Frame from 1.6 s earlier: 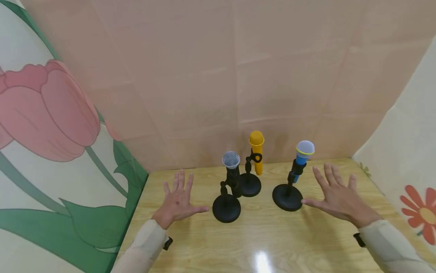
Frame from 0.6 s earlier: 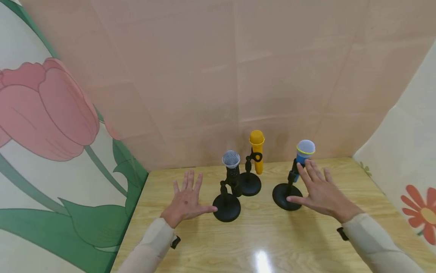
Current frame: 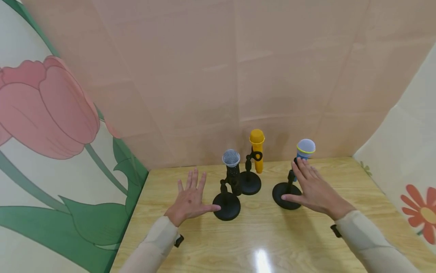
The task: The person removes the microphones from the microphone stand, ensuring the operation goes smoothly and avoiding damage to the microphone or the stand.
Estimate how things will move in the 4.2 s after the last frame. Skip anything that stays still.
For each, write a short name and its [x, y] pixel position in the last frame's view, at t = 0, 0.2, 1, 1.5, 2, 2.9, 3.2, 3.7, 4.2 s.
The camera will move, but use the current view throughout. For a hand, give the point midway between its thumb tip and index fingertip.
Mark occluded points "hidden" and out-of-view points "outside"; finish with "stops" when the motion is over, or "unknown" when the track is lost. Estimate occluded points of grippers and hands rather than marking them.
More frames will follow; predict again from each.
left hand: [221, 189] [222, 189] [225, 186] [226, 181] [230, 181] [233, 182] stops

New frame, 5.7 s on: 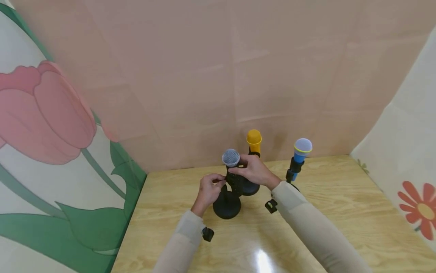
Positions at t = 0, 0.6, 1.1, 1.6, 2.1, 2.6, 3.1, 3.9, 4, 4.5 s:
black microphone with silver head: [233, 172] [233, 172] [233, 171] [232, 169] [232, 166] [233, 164] [232, 161] [232, 159] [231, 157] [232, 152]
right hand: [236, 167] [238, 166] [238, 165] [237, 164] [236, 160] [236, 158] [237, 154] [235, 151] [235, 150] [236, 144]

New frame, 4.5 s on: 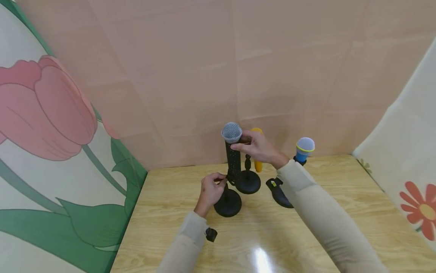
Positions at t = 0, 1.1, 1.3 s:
black microphone with silver head: [234, 150] [232, 146] [234, 141]
right hand: [238, 142] [236, 137] [240, 128]

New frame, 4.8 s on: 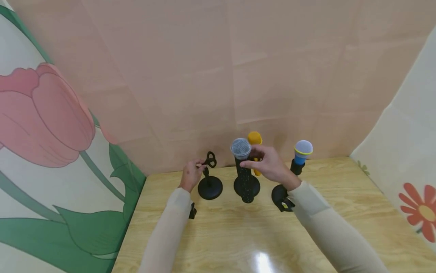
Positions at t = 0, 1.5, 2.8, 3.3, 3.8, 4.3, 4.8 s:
black microphone with silver head: [244, 169] [240, 193] [229, 209] [225, 211] [220, 212] [217, 215] [216, 215]
black microphone stand: [208, 177] [207, 170] stops
left hand: [214, 164] [212, 158] stops
right hand: [249, 159] [247, 179] [236, 189] [232, 190] [225, 194] [224, 199] [223, 198]

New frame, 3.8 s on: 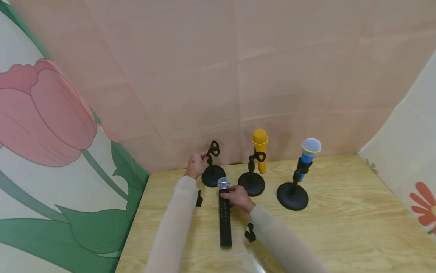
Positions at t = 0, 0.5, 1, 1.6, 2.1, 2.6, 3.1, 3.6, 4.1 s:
black microphone with silver head: [225, 212] [223, 215] [222, 214] [222, 213] [223, 214] [222, 214] [230, 226] stops
right hand: [229, 194] [228, 198] [227, 197] [226, 197] [228, 198] [232, 195] [251, 182] [267, 169] [277, 158]

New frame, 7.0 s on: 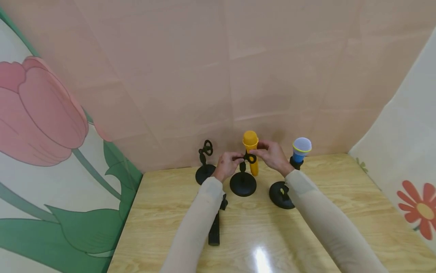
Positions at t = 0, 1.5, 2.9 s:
yellow toy microphone: [252, 152] [252, 141] [253, 126]
right hand: [259, 148] [258, 135] [260, 120]

